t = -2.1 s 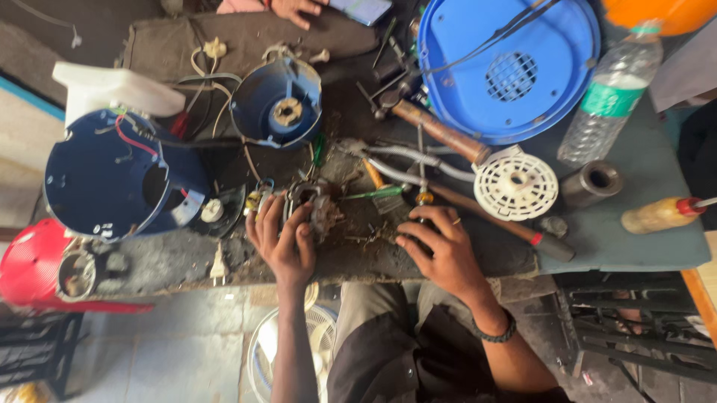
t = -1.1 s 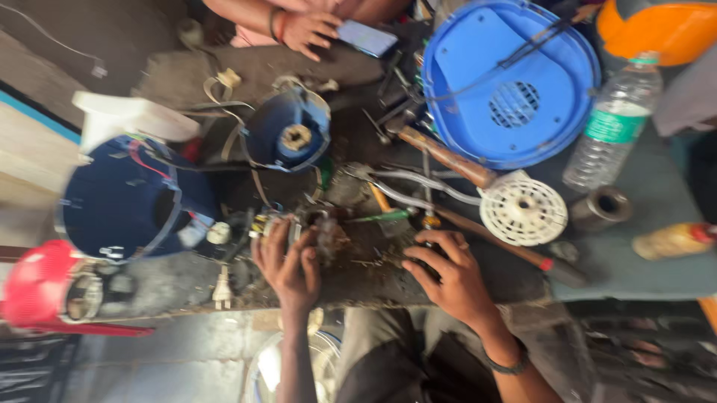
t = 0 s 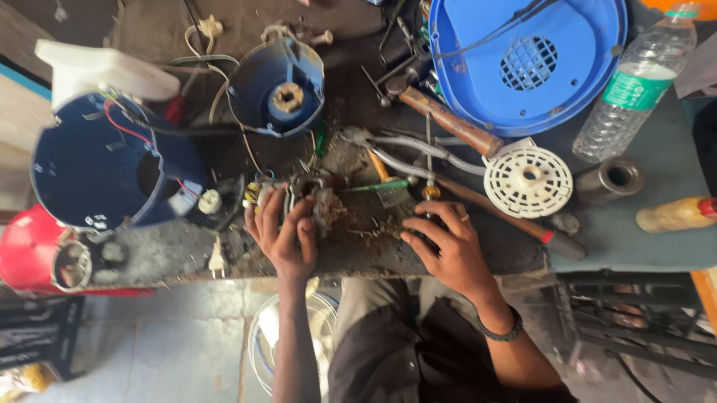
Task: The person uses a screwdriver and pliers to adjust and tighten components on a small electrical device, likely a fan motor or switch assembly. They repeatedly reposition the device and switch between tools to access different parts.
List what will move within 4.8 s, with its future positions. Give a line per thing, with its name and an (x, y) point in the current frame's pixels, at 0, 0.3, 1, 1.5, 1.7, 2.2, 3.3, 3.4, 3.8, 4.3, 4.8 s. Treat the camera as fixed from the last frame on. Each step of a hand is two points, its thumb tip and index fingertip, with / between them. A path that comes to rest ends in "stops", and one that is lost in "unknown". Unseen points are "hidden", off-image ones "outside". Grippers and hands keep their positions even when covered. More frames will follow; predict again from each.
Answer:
left hand: (303, 216)/(307, 199) (303, 216)/(307, 199) (304, 216)/(307, 198) (307, 221)/(310, 203) (312, 214)/(314, 197) (304, 214)/(308, 197) (304, 214)/(306, 197) (307, 215)/(307, 199) (307, 213)/(310, 197) (303, 207)/(290, 186) (301, 211)/(294, 193)
right hand: (405, 237)/(407, 225) (403, 239)/(406, 227) (405, 237)/(407, 225) (408, 242)/(410, 230) (412, 238)/(413, 224) (405, 238)/(407, 224) (403, 237)/(408, 221) (403, 238)/(408, 222) (405, 236)/(411, 220) (402, 232)/(410, 218) (399, 224)/(408, 206)

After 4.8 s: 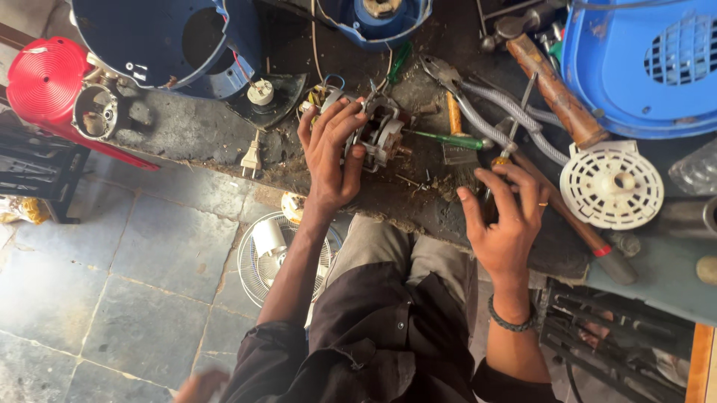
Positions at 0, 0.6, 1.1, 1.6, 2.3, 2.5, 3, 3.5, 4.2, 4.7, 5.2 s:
right hand: (459, 188)/(478, 173) (445, 157)/(450, 139) (443, 158)/(450, 140) (444, 159)/(451, 141) (422, 171)/(441, 116) (423, 171)/(444, 118) (428, 170)/(447, 140) stops

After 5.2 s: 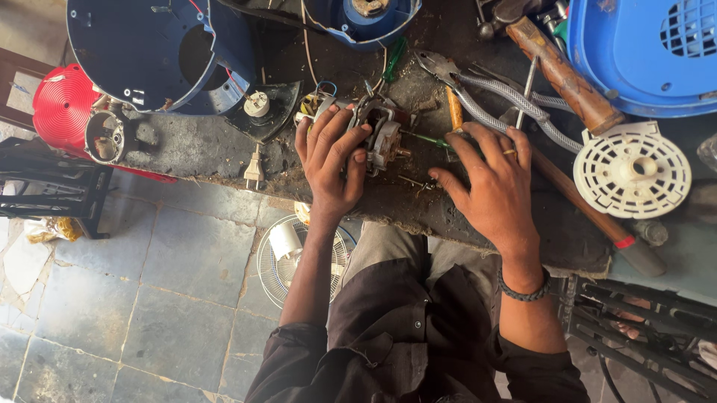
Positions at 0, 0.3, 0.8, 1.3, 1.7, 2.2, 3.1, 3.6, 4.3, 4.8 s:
thin green screwdriver: (439, 142) (439, 142) (439, 142) (439, 142) (439, 142) (439, 142) (439, 142) (439, 142) (446, 158) (459, 154)
left hand: (360, 144)/(365, 127) (362, 145)/(365, 129) (356, 146)/(359, 128) (364, 151)/(369, 131) (359, 152)/(364, 134) (362, 148)/(366, 132) (360, 151)/(366, 134) (363, 150)/(368, 133) (353, 164)/(344, 125) (353, 158)/(355, 126)
right hand: (429, 174)/(450, 140) (432, 172)/(451, 140) (428, 172)/(449, 138) (431, 186)/(455, 151) (427, 182)/(450, 146) (425, 185)/(451, 147) (428, 182)/(449, 147) (429, 183)/(450, 148) (458, 159)/(465, 152) (467, 160)/(472, 150)

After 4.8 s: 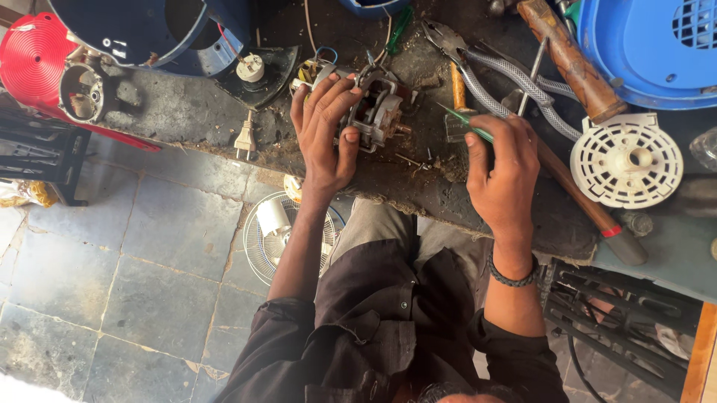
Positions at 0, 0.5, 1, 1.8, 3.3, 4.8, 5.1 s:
pliers with grey braided handles: (479, 68) (479, 68) (471, 68) (466, 104) (444, 97) (455, 86) (451, 93)
thin green screwdriver: (466, 121) (450, 121) stops
left hand: (352, 124)/(354, 90) (355, 122)/(357, 88) (353, 59)/(359, 47) (366, 51)/(372, 56) (369, 56)/(360, 65) unknown
right hand: (469, 132)/(476, 122) (449, 136)/(460, 116) (467, 102)/(483, 56) (471, 151)/(463, 140) (514, 122)/(485, 65) (505, 99)/(509, 86) (496, 110)/(483, 64)

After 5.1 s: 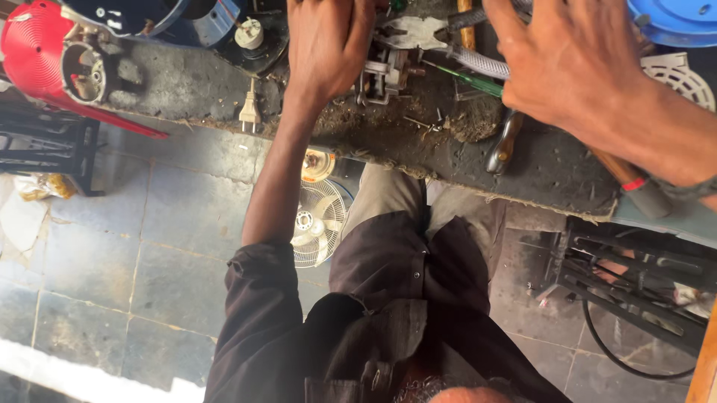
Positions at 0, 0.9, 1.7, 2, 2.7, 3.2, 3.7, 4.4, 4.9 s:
pliers with grey braided handles: (465, 39) (465, 38) (462, 50) (458, 49) (458, 36) (462, 37) (467, 36) (469, 23) (467, 42)
right hand: (518, 57)/outside (508, 81)/(503, 36) (508, 92)/(502, 20) (505, 86)/(492, 13) (535, 76)/outside (527, 76)/outside (521, 81)/outside (507, 73)/outside (510, 89)/(497, 0)

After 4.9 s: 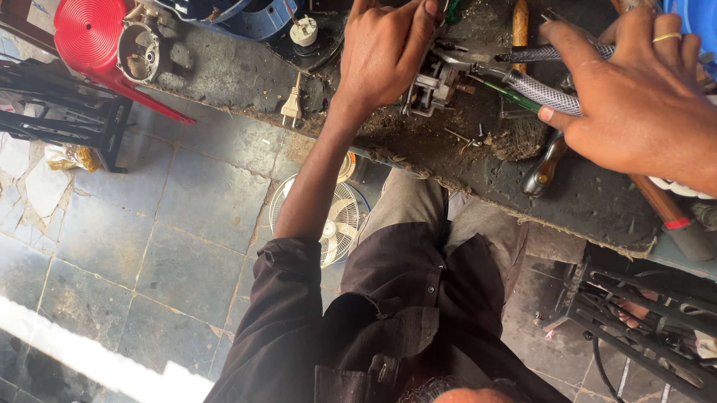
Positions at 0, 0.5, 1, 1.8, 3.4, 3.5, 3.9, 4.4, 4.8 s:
pliers with grey braided handles: (516, 67) (521, 57) (520, 63) (508, 72) (505, 76) (506, 77) (508, 76) (585, 73) (550, 46)
right hand: (553, 116)/(551, 32) (560, 105)/(558, 20) (556, 108)/(553, 19) (537, 110)/(533, 43) (550, 116)/(550, 82) (545, 115)/(545, 77) (546, 116)/(541, 68) (558, 94)/(590, 85) (529, 99)/(554, 61)

